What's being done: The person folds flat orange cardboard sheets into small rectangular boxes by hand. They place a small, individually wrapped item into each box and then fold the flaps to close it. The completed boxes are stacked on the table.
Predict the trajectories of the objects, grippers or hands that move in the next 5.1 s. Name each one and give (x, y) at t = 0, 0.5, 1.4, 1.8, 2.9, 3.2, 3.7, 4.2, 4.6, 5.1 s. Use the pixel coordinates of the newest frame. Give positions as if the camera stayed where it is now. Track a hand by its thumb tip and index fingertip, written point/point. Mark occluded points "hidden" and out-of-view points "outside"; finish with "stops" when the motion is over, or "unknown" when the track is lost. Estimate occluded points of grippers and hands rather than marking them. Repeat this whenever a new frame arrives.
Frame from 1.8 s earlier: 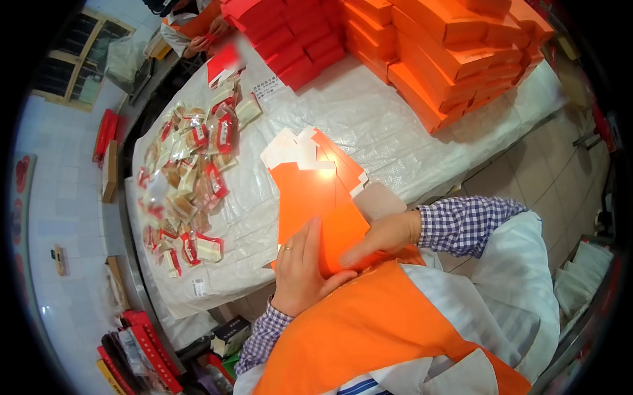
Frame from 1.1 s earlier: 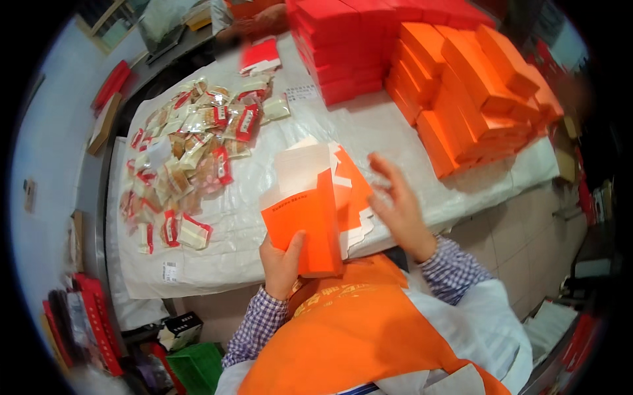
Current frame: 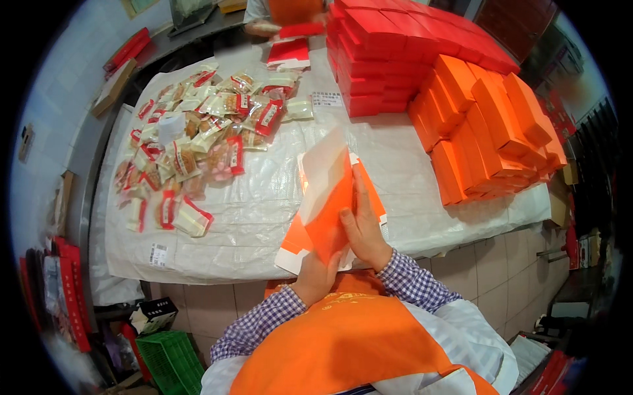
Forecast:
orange cardboard box: (328, 207) (320, 227) (342, 248) (342, 254) (348, 270) (346, 273) (343, 265) (340, 264) stops
left hand: (335, 253)/(329, 234) (309, 234)/(273, 197) (311, 225)/(316, 215) (311, 219)/(314, 212) (319, 239)/(333, 228) (318, 246)/(331, 228) (325, 255)/(312, 227) (323, 250)/(316, 231) (318, 248)/(318, 232) (313, 243)/(317, 228)
right hand: (339, 209)/(358, 170) (341, 230)/(347, 190) (363, 209)/(353, 204) (358, 206)/(348, 203) (373, 233)/(355, 227) (371, 236)/(350, 229) (372, 228)/(350, 223) (369, 225)/(348, 223) (368, 228)/(345, 222) (361, 227)/(358, 222)

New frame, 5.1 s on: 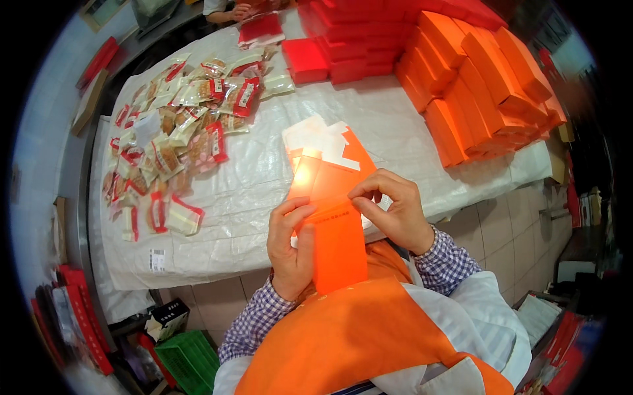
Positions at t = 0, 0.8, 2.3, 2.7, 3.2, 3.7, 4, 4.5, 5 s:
orange cardboard box: (338, 245) (338, 248) (278, 213) (244, 236) (246, 248) (280, 227) (311, 232) (327, 241) (331, 230)
wrapped pastry with red label: (241, 96) (241, 96) (241, 96) (241, 96) (257, 92) (227, 142) (264, 185) (321, 215) hidden
left hand: (310, 225)/(312, 209) (310, 227)/(316, 212) (289, 236)/(263, 221) (231, 240)/(227, 232) (243, 252)/(230, 246) (277, 229)/(254, 218) (308, 232)/(282, 215) (323, 237)/(301, 218) (318, 222)/(300, 210)
right hand: (359, 201)/(356, 196) (363, 211)/(357, 201) (287, 214)/(284, 177) (259, 178)/(257, 158) (256, 86)/(277, 77) (275, 130)/(275, 101) (307, 182)/(309, 157) (342, 215)/(340, 200) (354, 193)/(344, 173)

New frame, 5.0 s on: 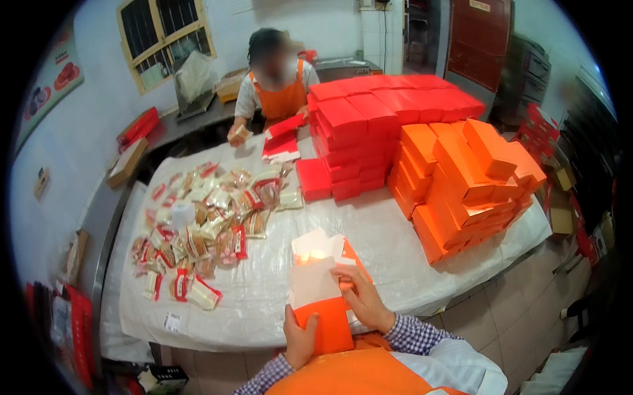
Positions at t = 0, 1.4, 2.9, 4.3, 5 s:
orange cardboard box: (322, 318) (330, 325) (331, 323) (351, 325) (356, 314)
left hand: (314, 312)/(301, 303) (303, 315)/(310, 312) (310, 310)/(315, 298) (333, 313)/(338, 306) (346, 302)/(335, 287)
right hand: (340, 289)/(332, 275) (343, 295)/(337, 301) (340, 294)/(333, 292) (361, 307)/(350, 301) (368, 311)/(369, 281)

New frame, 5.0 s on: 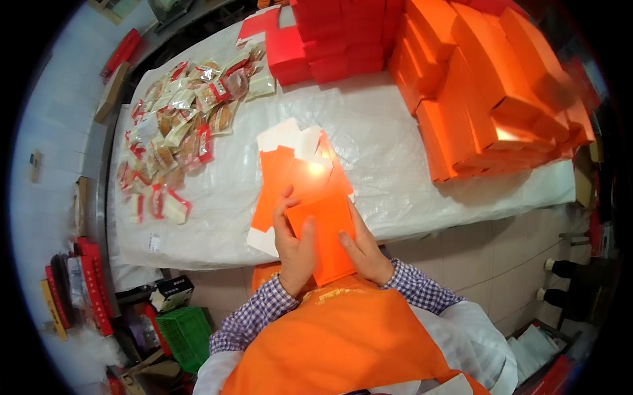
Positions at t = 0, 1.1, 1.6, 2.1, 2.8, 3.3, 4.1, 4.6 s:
orange cardboard box: (324, 237) (321, 182) (325, 187) (388, 110) (576, 86) (568, 76) stops
orange cardboard box: (287, 183) (287, 183) (287, 183) (287, 183) (287, 183) (297, 192) (278, 189) (256, 224)
left hand: (313, 220)/(299, 199) (300, 257)/(262, 222) (303, 251)/(275, 214) (296, 239)/(293, 220) (302, 220)/(305, 209) (278, 212)/(263, 190) (253, 208)/(256, 201) (240, 216)/(246, 198)
right hand: (342, 233)/(349, 192) (335, 204)/(343, 167) (344, 217)/(362, 169) (417, 159)/(442, 112) (586, 109)/(593, 114) (376, 194)/(372, 177) (318, 168)/(314, 148) (292, 214)/(294, 208)

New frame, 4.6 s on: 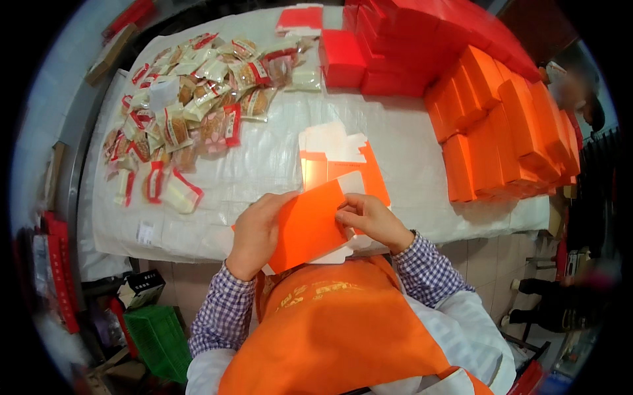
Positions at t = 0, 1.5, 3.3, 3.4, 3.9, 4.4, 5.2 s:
orange cardboard box: (305, 225) (313, 188) (329, 247) stops
left hand: (281, 215)/(291, 195) (314, 212)/(314, 205) (295, 216)/(300, 214) (297, 218)/(302, 214) (305, 220)/(311, 206) (301, 221)/(309, 204) (302, 217)/(315, 208)
right hand: (336, 218)/(334, 212) (333, 191)/(357, 154) (354, 203)/(344, 194) (349, 209)/(338, 197) (352, 210)/(339, 198) (351, 215)/(340, 197) (352, 210)/(332, 205)

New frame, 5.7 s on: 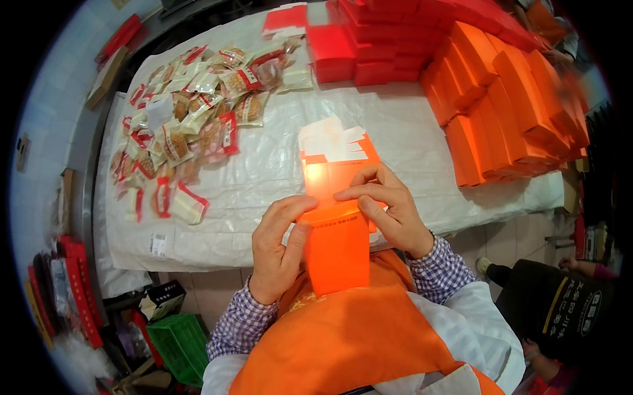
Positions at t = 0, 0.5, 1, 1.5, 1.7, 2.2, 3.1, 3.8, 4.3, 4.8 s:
orange cardboard box: (337, 249) (338, 251) (340, 251) (343, 252) (341, 252) (341, 252) (344, 247) (266, 209) (265, 227) (212, 235)
left hand: (303, 221)/(312, 203) (305, 227)/(315, 207) (307, 224)/(315, 209) (311, 225)/(320, 208) (309, 225)/(318, 209) (308, 226)/(316, 209) (327, 231)/(317, 194) (275, 232)/(270, 219) (266, 237)/(250, 221) (194, 245)/(204, 228)
right hand: (361, 202)/(343, 198) (356, 199)/(337, 197) (363, 206)/(340, 201) (368, 206)/(359, 193) (367, 207)/(366, 199) (370, 207)/(367, 203) (344, 215)/(324, 179) (316, 217)/(309, 187) (269, 207)/(264, 193) (212, 153)/(205, 133)

